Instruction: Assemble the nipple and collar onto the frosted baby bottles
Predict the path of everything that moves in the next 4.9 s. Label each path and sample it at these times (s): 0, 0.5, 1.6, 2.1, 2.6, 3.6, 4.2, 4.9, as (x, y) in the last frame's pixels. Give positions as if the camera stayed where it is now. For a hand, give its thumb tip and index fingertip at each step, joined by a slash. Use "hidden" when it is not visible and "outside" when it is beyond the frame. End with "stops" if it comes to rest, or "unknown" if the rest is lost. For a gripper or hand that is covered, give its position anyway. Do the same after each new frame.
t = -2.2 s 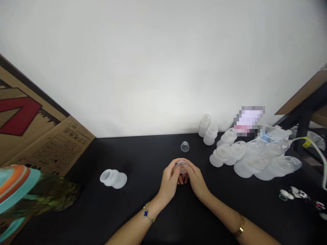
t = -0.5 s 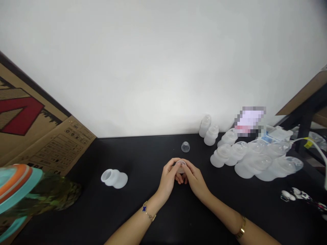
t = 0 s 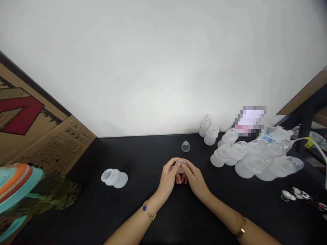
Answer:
left hand: (181, 162)/(183, 162) (180, 161)/(183, 163) (182, 163)/(184, 166) (180, 161)/(183, 161) (174, 157)/(176, 154) (180, 160)/(180, 157) (182, 162)/(182, 158) (182, 163)/(182, 159)
right hand: (182, 164)/(176, 161) (181, 164)/(176, 161) (182, 164)/(175, 163) (183, 163)/(178, 155) (183, 162)/(177, 157) (182, 165)/(181, 157) (184, 164)/(182, 162) (184, 164)/(183, 165)

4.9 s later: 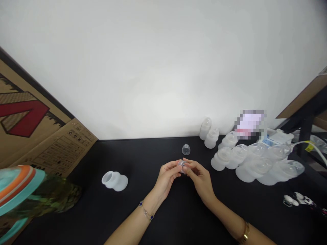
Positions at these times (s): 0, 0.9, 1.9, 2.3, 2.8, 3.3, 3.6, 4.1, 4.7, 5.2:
left hand: (182, 166)/(182, 162) (183, 167)/(183, 163) (183, 165)/(181, 155) (179, 161)/(180, 156) (187, 170)/(186, 160) (187, 172)/(187, 163) (188, 173)/(187, 163) (179, 163)/(183, 160) (181, 166)/(180, 162) (181, 164)/(181, 165)
right hand: (185, 167)/(183, 168) (184, 167)/(185, 169) (188, 162)/(188, 167) (183, 168)/(180, 162) (185, 166)/(185, 168) (185, 166)/(185, 165) (185, 166)/(186, 166) (188, 163)/(182, 160) (185, 166)/(184, 160) (184, 169)/(184, 170)

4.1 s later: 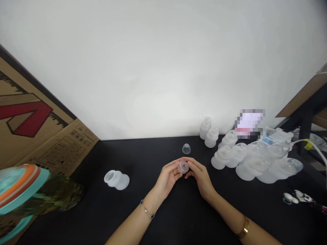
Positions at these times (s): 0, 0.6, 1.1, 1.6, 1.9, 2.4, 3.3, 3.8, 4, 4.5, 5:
left hand: (180, 162)/(183, 159) (181, 165)/(181, 161) (181, 163)/(182, 163) (181, 163)/(181, 165) (180, 162)/(180, 165) (181, 162)/(185, 167) (187, 168)/(188, 168) (183, 164)/(182, 167) (183, 165)/(182, 168) (183, 165)/(181, 167) (187, 171)/(183, 169)
right hand: (188, 161)/(182, 159) (185, 165)/(185, 159) (184, 168)/(185, 169) (186, 165)/(185, 162) (186, 166)/(185, 161) (184, 168)/(180, 163) (188, 161)/(182, 164) (183, 168)/(186, 165) (183, 167)/(187, 168) (183, 167)/(187, 161) (184, 165)/(186, 164)

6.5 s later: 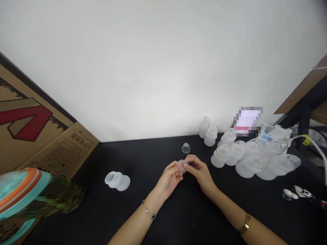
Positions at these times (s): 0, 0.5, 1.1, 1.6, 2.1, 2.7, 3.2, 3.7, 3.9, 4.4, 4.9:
left hand: (182, 163)/(179, 167) (183, 164)/(178, 169) (182, 164)/(178, 168) (183, 165)/(179, 169) (183, 165)/(179, 169) (176, 159)/(179, 160) (175, 159)/(180, 161) (175, 159)/(180, 161) (176, 160)/(180, 161) (177, 160)/(181, 163) (178, 161)/(183, 164)
right hand: (185, 164)/(184, 164) (185, 164)/(185, 166) (185, 164)/(182, 161) (185, 164)/(184, 163) (185, 164)/(184, 164) (187, 160)/(183, 156) (184, 165)/(183, 155) (184, 163)/(181, 165) (187, 161)/(183, 166) (187, 161)/(186, 168) (188, 161)/(185, 166)

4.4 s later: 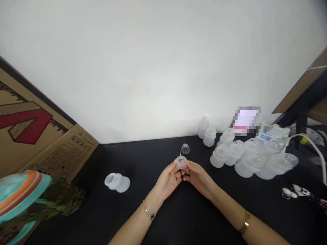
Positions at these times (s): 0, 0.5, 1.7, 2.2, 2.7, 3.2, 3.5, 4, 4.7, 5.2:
clear nipple with collar ring: (181, 162) (182, 162) (180, 163) (182, 172) hidden hidden hidden hidden hidden (191, 189)
frosted baby bottle: (118, 182) (118, 182) (118, 182) (118, 182) (118, 182) (118, 182) (118, 182) (118, 182) (121, 173) (143, 165)
left hand: (176, 160)/(181, 163) (177, 161)/(182, 164) (174, 162)/(177, 163) (178, 161)/(179, 163) (169, 157)/(173, 153) (167, 158)/(167, 150) (151, 153)/(145, 144) (146, 157)/(133, 153) (129, 164)/(132, 150) (151, 162)/(160, 146)
right hand: (186, 162)/(185, 169) (187, 161)/(184, 166) (187, 159)/(184, 164) (186, 161)/(185, 167) (171, 204)/(167, 197) (174, 183)/(178, 185) (174, 182)/(180, 188) (174, 182)/(180, 188) (175, 182)/(179, 187) (176, 170)/(175, 169)

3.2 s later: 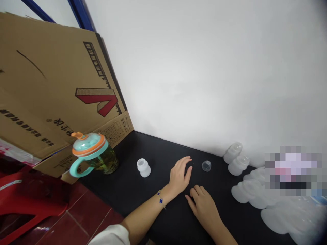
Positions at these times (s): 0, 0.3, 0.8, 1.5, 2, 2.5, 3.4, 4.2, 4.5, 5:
clear nipple with collar ring: hidden hidden hidden hidden (205, 208) (206, 207) (208, 205) (208, 210) (208, 211) (211, 200)
frosted baby bottle: (144, 167) (144, 167) (144, 167) (148, 162) (169, 164) (190, 178) (201, 178) (201, 185) (201, 188) (187, 163)
left hand: (190, 167)/(192, 160) (177, 156)/(174, 146) (170, 157)/(160, 149) (156, 157)/(161, 146) (175, 164)/(187, 154) (195, 184)/(210, 184) (203, 186)/(184, 155) (199, 187)/(209, 180) (200, 190)/(205, 185) (184, 160)/(188, 160)
right hand: (189, 193)/(191, 197) (189, 192)/(193, 201) (189, 192)/(192, 200) (190, 193)/(192, 199) (195, 182)/(192, 180) (201, 177)/(192, 178) (202, 178)/(196, 179) (200, 180)/(191, 186) (199, 181)/(190, 189) (213, 174)/(200, 172)

